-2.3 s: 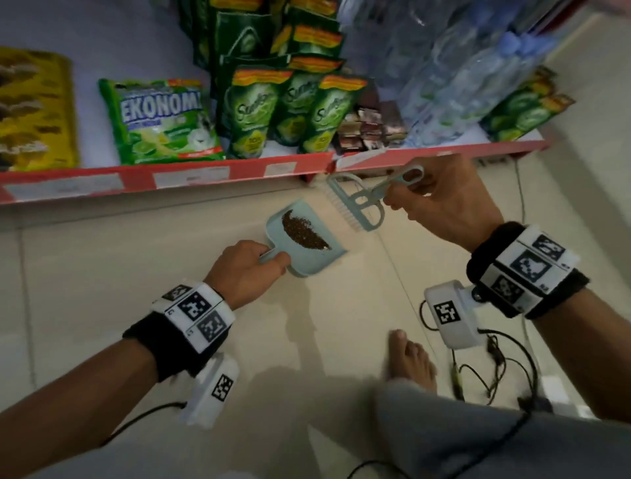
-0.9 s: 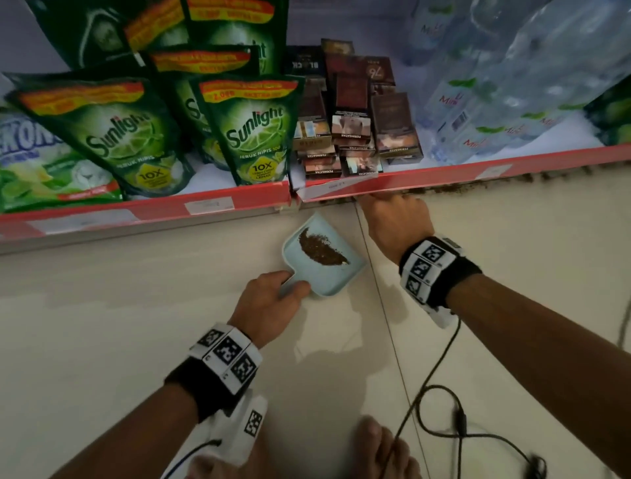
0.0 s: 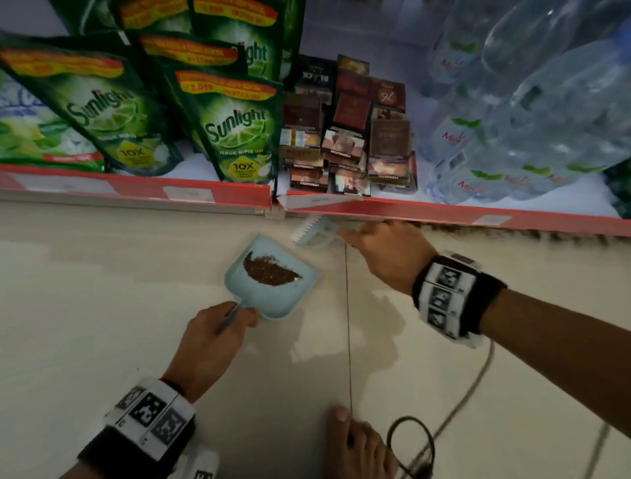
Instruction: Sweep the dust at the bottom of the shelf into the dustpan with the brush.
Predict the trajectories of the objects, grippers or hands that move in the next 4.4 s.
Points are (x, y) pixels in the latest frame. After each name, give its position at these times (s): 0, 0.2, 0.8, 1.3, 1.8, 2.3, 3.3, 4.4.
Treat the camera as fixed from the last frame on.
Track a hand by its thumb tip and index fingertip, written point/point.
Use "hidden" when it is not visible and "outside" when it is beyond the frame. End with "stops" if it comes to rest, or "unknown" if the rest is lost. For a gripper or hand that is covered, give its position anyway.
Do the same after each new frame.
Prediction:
light blue dustpan: (270, 278) (256, 284) (271, 290) (276, 290) (305, 288) (306, 296) (303, 290) (296, 292)
light blue hand brush: (319, 231) (340, 233) (354, 239) (374, 249) (385, 233) (350, 235) (381, 240) (383, 254)
left hand: (252, 305)/(252, 328) (235, 320)/(235, 342) (249, 322)/(244, 346) (259, 321)/(251, 345) (284, 320)/(277, 337) (283, 325)/(278, 346) (283, 322)/(273, 338) (274, 323)/(267, 343)
right hand: (371, 241)/(334, 221) (386, 245)/(356, 230) (410, 245)/(375, 232) (426, 258)/(391, 244) (424, 250)/(406, 232) (388, 247)/(362, 232) (415, 254)/(397, 237) (426, 276)/(399, 256)

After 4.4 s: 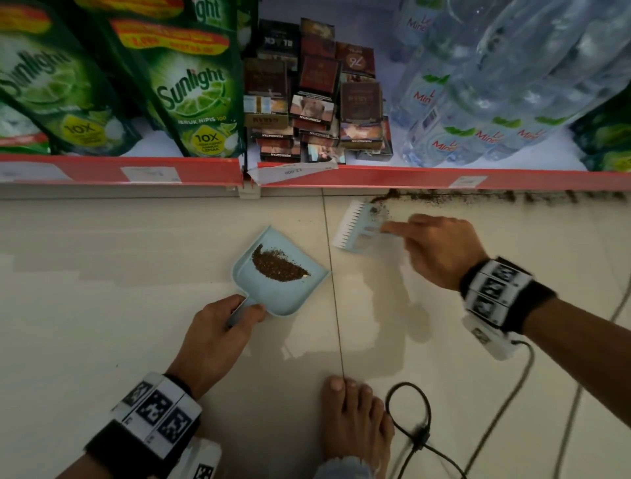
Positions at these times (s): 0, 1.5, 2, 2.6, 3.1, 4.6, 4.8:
light blue dustpan: (278, 272) (281, 255) (281, 255) (284, 250) (298, 246) (345, 250) (353, 249)
light blue hand brush: (365, 226) (301, 195) (300, 200) (393, 228) (390, 232) (421, 204) (415, 200)
left hand: (257, 304)/(252, 325) (263, 288)/(259, 307) (265, 285)/(263, 306) (266, 278)/(263, 300) (282, 276)/(268, 294) (328, 282)/(314, 300) (331, 276)/(332, 295)
right hand: (409, 244)/(381, 226) (319, 204)/(308, 189) (329, 205)/(323, 193) (420, 235)/(411, 228) (419, 237)/(407, 233) (452, 208)/(446, 205) (435, 208)/(434, 203)

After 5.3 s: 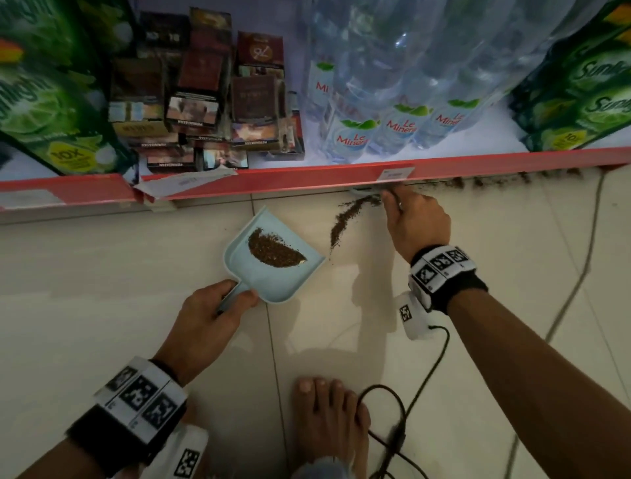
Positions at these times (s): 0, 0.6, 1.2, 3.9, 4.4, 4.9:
light blue dustpan: (272, 257) (274, 258) (250, 274) hidden hidden (209, 296)
light blue hand brush: (375, 191) (355, 200) (323, 225) (223, 215) (258, 215) (314, 222)
left hand: (250, 290)/(245, 312) (253, 290)/(244, 311) (232, 310)/(222, 335) unknown
right hand: (386, 193)/(388, 196) (367, 208)/(368, 207) (354, 220)/(347, 195) (261, 211)/(228, 201) (305, 210)/(271, 202) (354, 216)/(323, 213)

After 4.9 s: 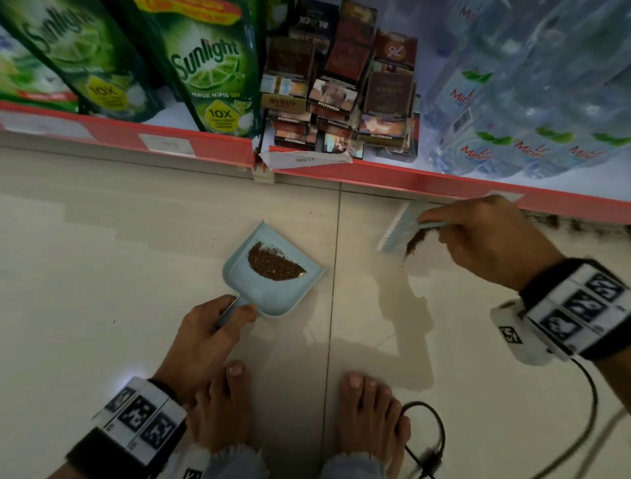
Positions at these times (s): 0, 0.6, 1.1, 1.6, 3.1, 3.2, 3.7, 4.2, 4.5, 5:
light blue dustpan: (272, 271) (273, 265) (281, 261) (279, 264) (322, 260) (326, 256) (334, 254) (369, 257) (443, 273) (569, 271)
light blue hand brush: (407, 225) (352, 208) (370, 215) (359, 220) (415, 225) (433, 227) (457, 246) (465, 254) (549, 258) outside
left hand: (396, 420)/(381, 405) (395, 419)/(380, 408) (397, 418)/(382, 395) (391, 418)/(375, 396) (301, 292)/(291, 309) (302, 279)/(290, 299) (309, 279)/(298, 297) (344, 283)/(321, 299) (413, 292)/(406, 310) (544, 284)/(521, 294)
right hand: (452, 228)/(419, 218) (386, 214)/(377, 200) (416, 234)/(404, 208) (387, 225)/(385, 211) (438, 230)/(429, 232) (456, 226)/(445, 226) (488, 253)/(472, 247) (499, 260)/(482, 257) (577, 291)/(566, 267) outside

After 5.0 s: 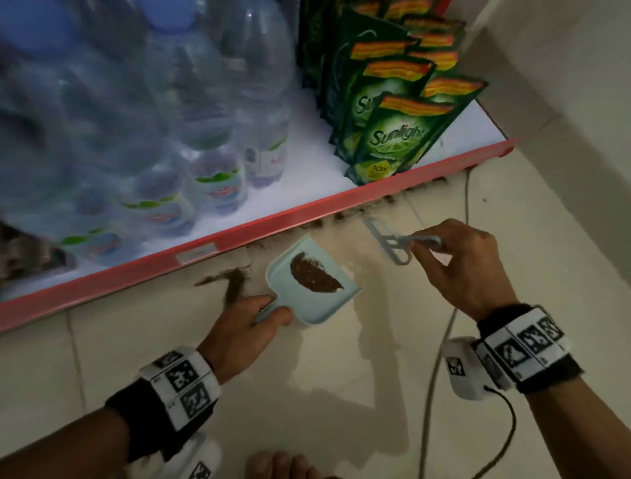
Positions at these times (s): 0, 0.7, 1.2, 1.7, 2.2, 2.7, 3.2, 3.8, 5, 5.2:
light blue dustpan: (311, 281) (349, 251) (346, 255) (344, 259) (332, 268) (319, 275) (313, 276) (299, 276) (274, 293) (270, 298)
light blue hand brush: (394, 241) (438, 188) (445, 186) (463, 174) (394, 211) (371, 238) (381, 226) (368, 220) (352, 261) (349, 250)
left hand: (290, 307)/(281, 325) (334, 274)/(324, 292) (330, 279)/(318, 296) (328, 283)/(317, 301) (316, 292)/(301, 307) (302, 302)/(288, 317) (293, 303)/(280, 319) (278, 304)/(268, 318) (250, 323)/(244, 339) (248, 329)/(242, 347)
right hand: (416, 241)/(411, 237) (442, 194)/(435, 193) (456, 193)/(451, 198) (466, 179)/(468, 176) (413, 219)/(400, 210) (385, 251)/(380, 248) (392, 238)/(395, 245) (370, 216)/(362, 214) (361, 276)/(357, 288) (363, 259)/(364, 268)

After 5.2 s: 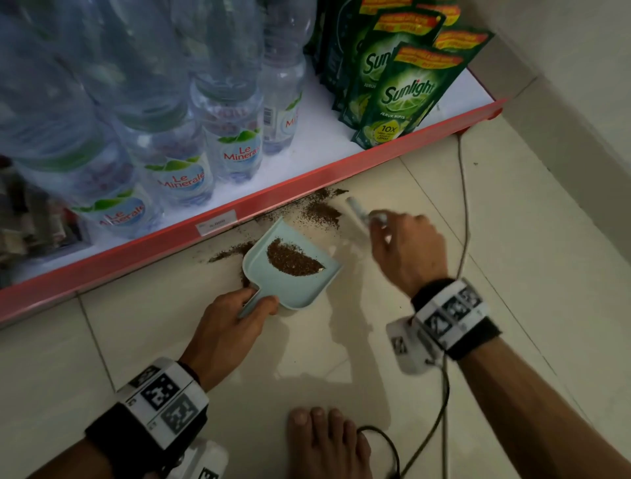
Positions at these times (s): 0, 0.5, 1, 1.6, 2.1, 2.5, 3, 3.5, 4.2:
light blue dustpan: (290, 265) (279, 263) (283, 272) (280, 266) (287, 249) (277, 254) (278, 261) (267, 265) (231, 307)
light blue hand brush: (362, 212) (337, 197) (361, 185) (361, 199) (436, 145) (316, 211) (324, 210) (335, 196) (269, 227)
left hand: (272, 295)/(267, 315) (261, 299)/(256, 315) (266, 307)/(269, 320) (260, 299)/(263, 320) (269, 281)/(273, 297) (259, 285)/(265, 301) (259, 293)/(264, 308) (252, 297)/(256, 313) (214, 345)/(220, 365)
right hand: (378, 219)/(377, 229) (350, 206)/(338, 198) (370, 190)/(360, 182) (372, 211)/(365, 212) (429, 156)/(429, 154) (339, 211)/(325, 204) (341, 215)/(328, 210) (344, 203)/(328, 192) (296, 235)/(278, 225)

